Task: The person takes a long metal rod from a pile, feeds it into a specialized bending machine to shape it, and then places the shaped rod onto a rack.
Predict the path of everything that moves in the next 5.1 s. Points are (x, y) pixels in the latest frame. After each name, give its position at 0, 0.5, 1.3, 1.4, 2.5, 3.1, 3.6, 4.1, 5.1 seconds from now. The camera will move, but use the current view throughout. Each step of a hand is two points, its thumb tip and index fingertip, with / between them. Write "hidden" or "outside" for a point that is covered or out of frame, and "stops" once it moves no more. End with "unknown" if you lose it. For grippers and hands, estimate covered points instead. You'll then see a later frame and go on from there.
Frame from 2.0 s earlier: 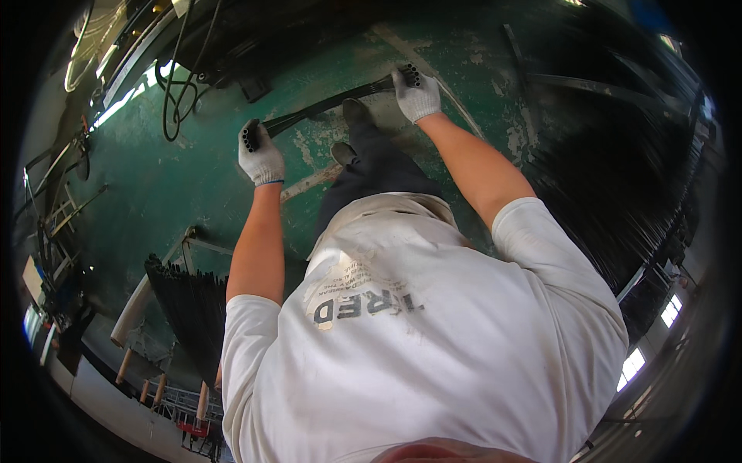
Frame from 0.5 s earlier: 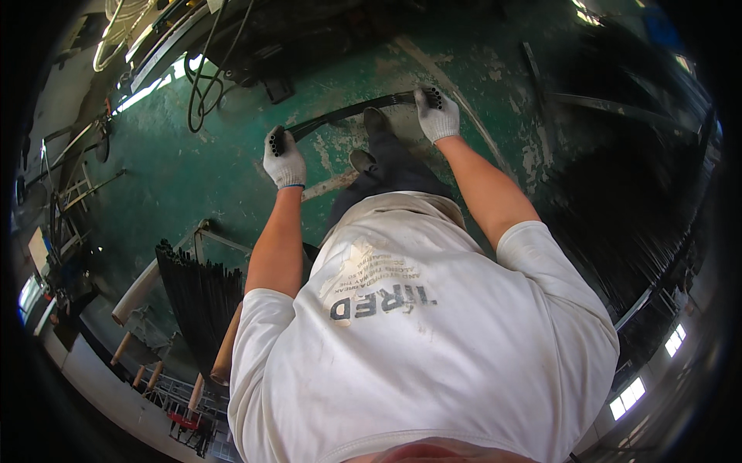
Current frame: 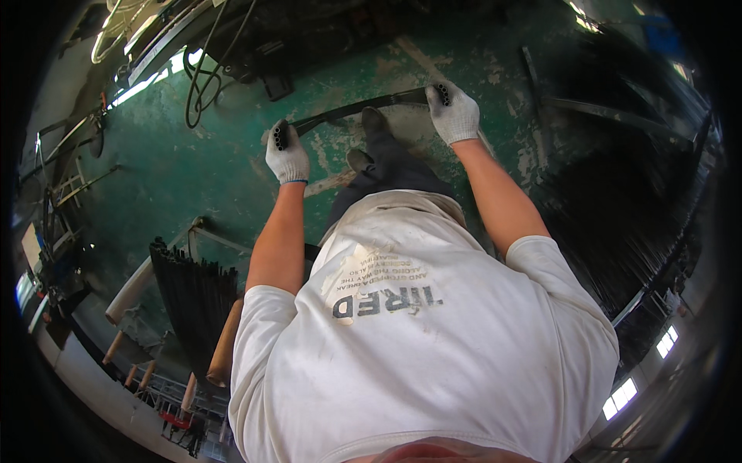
bundle of bent black metal rods: (355, 108) (360, 105) (365, 105) (366, 103) (360, 104) (366, 102) (365, 99) (309, 118) (357, 98)
single bent black metal rod: hidden (368, 95) (453, 88) (455, 88) (427, 49) (373, 66) (353, 75) (321, 89) (370, 88)
left hand: (289, 128)/(285, 122) (294, 133)/(288, 126) (298, 141)/(292, 134) (297, 141)/(292, 133) (299, 145)/(294, 137) (297, 138)/(294, 129) (277, 139)/(283, 128) (292, 135)/(289, 130) (287, 123)/(282, 117)
right hand: (430, 88)/(435, 85) (443, 74)/(443, 73) (516, 63)/(518, 65) (522, 67)/(524, 68) (452, 30)/(464, 36) (305, 128)/(308, 125) (284, 142)/(290, 140) (320, 102)/(330, 86) (437, 80)/(438, 80)

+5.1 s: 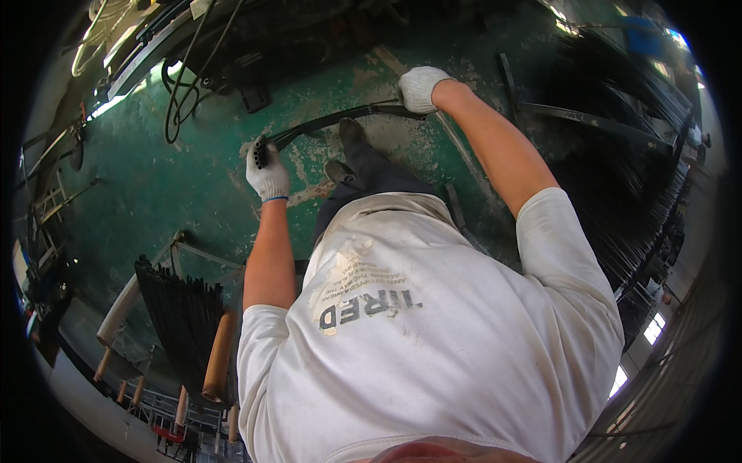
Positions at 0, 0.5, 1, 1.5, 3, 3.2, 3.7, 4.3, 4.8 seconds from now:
right hand: (417, 100)/(417, 99) (412, 105)/(415, 104) (405, 119)/(414, 96) (398, 103)/(406, 103) stops

